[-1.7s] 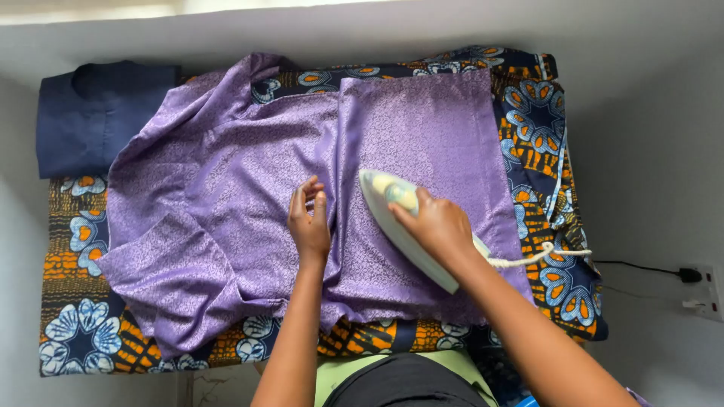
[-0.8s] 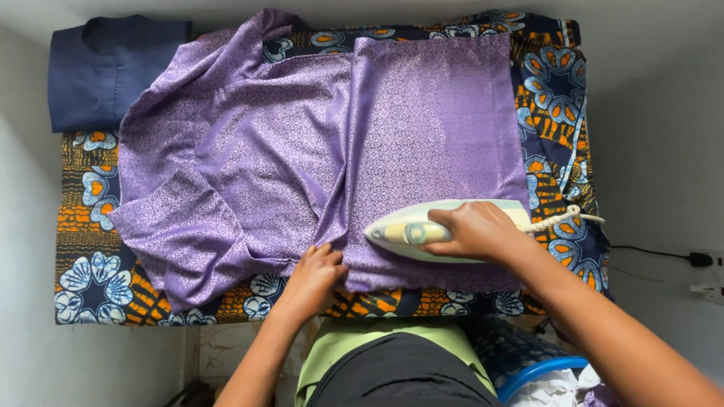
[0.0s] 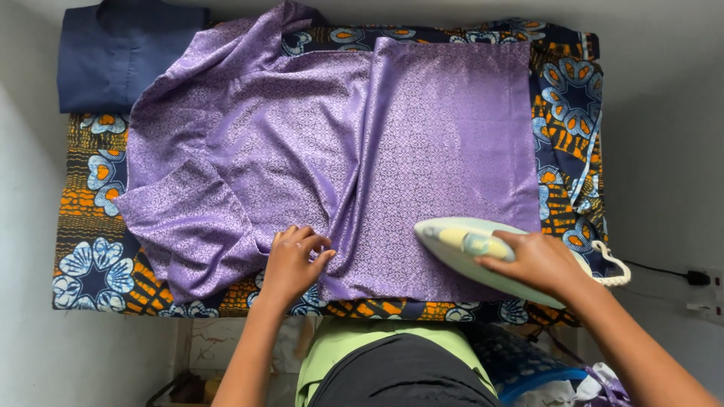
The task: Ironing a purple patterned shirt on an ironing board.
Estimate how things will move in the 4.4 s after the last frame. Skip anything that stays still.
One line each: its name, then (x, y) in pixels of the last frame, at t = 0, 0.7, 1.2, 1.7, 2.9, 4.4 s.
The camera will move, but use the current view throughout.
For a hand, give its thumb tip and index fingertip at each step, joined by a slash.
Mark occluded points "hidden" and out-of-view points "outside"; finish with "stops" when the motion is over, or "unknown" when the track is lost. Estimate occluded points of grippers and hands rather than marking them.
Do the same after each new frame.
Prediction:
white and grey-green steam iron: (498, 260) (481, 157) (492, 120) (489, 170) (469, 118) (572, 177)
left hand: (333, 253)/(327, 248) (420, 217)/(401, 174) (418, 215)/(400, 173) (422, 155)/(411, 118) (424, 159)/(409, 118) (473, 166)/(476, 156)
right hand: (479, 265)/(494, 237) (473, 117)/(498, 132) (481, 75)/(507, 89) (481, 139)/(502, 148) (450, 95)/(469, 98) (556, 152)/(571, 168)

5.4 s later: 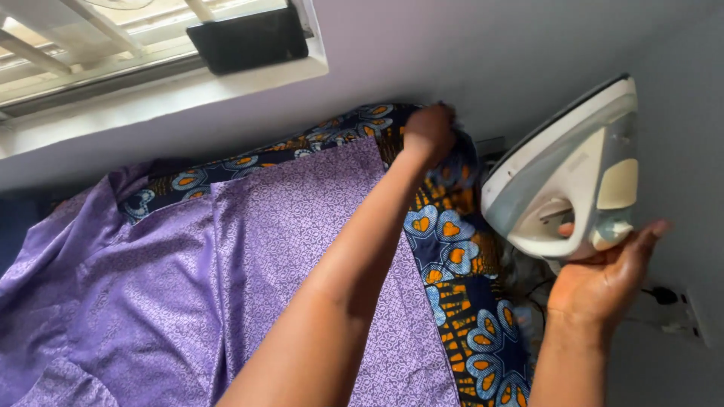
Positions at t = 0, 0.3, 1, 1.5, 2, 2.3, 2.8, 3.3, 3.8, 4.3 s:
white and grey-green steam iron: (569, 181) (548, 171) (498, 136) (475, 127) stops
purple patterned shirt: (209, 300) (209, 300) (209, 300) (209, 300) (240, 323) (203, 327) (182, 326) (177, 330) (188, 339) (217, 335)
left hand: (455, 126)/(448, 126) (438, 111)/(447, 77) (438, 238)/(417, 229) (419, 235)/(397, 218) (395, 222)/(391, 219) (294, 248)/(291, 248) (262, 271)/(242, 257) (305, 237)/(293, 234) (345, 231)/(336, 227) (402, 257)/(389, 231)
right hand: (664, 239)/(611, 211) (631, 221)/(592, 195) (549, 165)/(526, 156) (490, 226)/(482, 222) (446, 371)/(456, 345) outside/(355, 391) (317, 406)/(322, 374) (341, 390)/(352, 362) (354, 386)/(377, 377) (422, 396)/(430, 375)

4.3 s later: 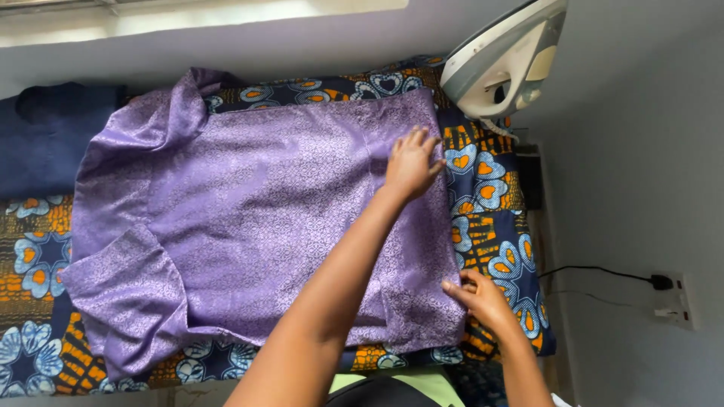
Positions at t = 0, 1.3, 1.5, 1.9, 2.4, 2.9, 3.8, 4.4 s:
purple patterned shirt: (266, 220) (246, 226) (255, 215) (259, 213) (261, 209) (266, 210) stops
left hand: (445, 161)/(435, 138) (248, 130)/(249, 122) (252, 110)/(260, 101) (228, 109)/(235, 103) (220, 102)/(222, 90) (259, 230)/(251, 212) (333, 342)/(335, 334) (335, 278)/(324, 255)
right hand: (446, 286)/(451, 277) (355, 118)/(337, 101) (354, 112)/(335, 97) (366, 107)/(368, 85) (385, 85)/(389, 78) (421, 231)/(436, 209) (444, 304)/(451, 297) (462, 230)/(475, 215)

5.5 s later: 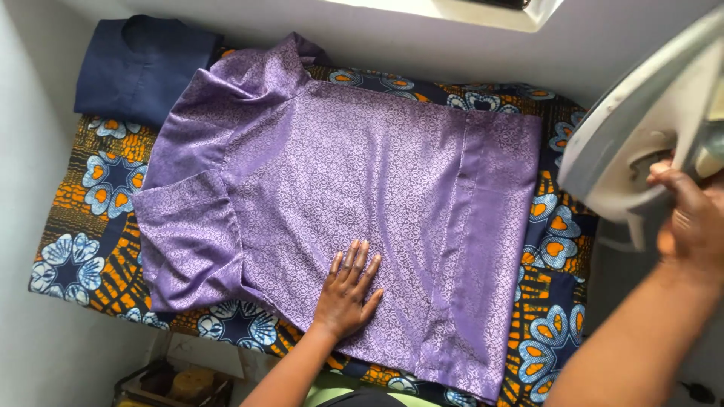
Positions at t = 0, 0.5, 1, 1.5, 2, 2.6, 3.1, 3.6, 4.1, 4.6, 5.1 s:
white and grey-green steam iron: (645, 136) (395, 258) (425, 202) (374, 179) (341, 159) (438, 172) (354, 246) (426, 239) (389, 268) (350, 292) (327, 309)
left hand: (382, 292)/(378, 254) (334, 253)/(336, 225) (315, 246)/(304, 205) (316, 242)/(302, 204) (314, 240)/(299, 202) (311, 241)/(299, 203) (302, 240)/(299, 206) (301, 239)/(296, 203) (293, 268)/(283, 228) (259, 273)/(246, 241) (231, 284)/(229, 249)
right hand: (669, 167)/(700, 143) (385, 237)/(397, 240) (416, 165)/(446, 181) (343, 149)/(376, 150) (301, 129)/(334, 138) (420, 123)/(453, 144) (331, 209)/(357, 229) (415, 202)/(444, 224) (366, 235)/(405, 249) (304, 302)/(335, 277) (284, 333)/(314, 307)

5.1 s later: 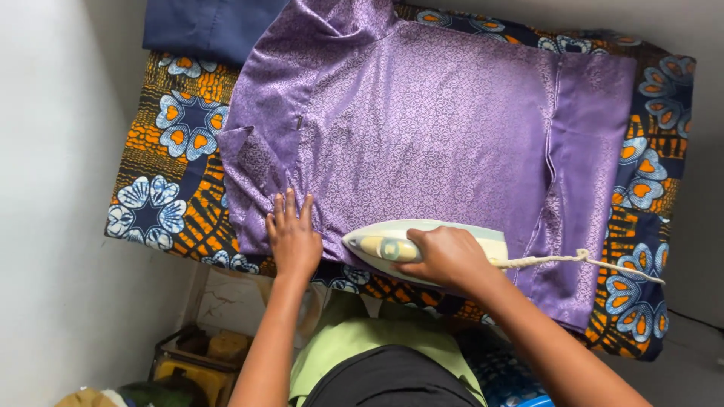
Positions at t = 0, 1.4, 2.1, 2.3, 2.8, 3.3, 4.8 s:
white and grey-green steam iron: (424, 250) (386, 223) (369, 220) (382, 206) (467, 235) (478, 223) (387, 144)
left hand: (311, 231)/(307, 196) (307, 210)/(290, 184) (303, 218)/(293, 187) (297, 216)/(293, 188) (370, 207)/(357, 174) (396, 225)/(380, 184) (335, 172)/(309, 141)
right hand: (396, 270)/(415, 247) (355, 220)/(385, 206) (339, 220)/(362, 198) (360, 188)/(389, 182) (461, 203)/(485, 219) (466, 191)/(486, 207) (357, 140)/(382, 127)

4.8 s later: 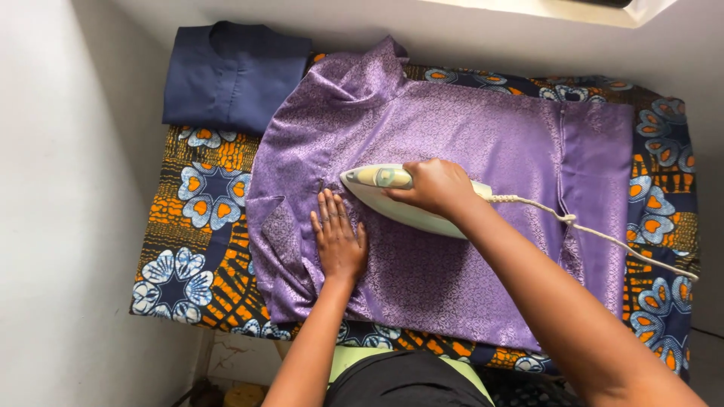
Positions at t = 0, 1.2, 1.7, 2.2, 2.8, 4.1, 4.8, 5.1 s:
white and grey-green steam iron: (414, 197) (420, 154) (397, 150) (476, 149) (450, 129) (458, 254) (466, 238) (486, 244)
purple patterned shirt: (436, 209) (436, 209) (428, 200) (423, 195) (429, 197) stops
left hand: (359, 223)/(332, 194) (299, 75)/(289, 81) (299, 71)/(285, 78) (297, 76)/(284, 75) (396, 166)/(367, 134) (389, 168)/(385, 141) (388, 166)/(385, 137) (366, 188)/(361, 157)
right hand: (386, 196)/(406, 180) (400, 127)/(429, 127) (370, 153)/(392, 138) (459, 115)/(482, 129) (433, 97)/(454, 104) (432, 244)/(460, 236) (440, 228)/(466, 219) (461, 238)/(486, 227)

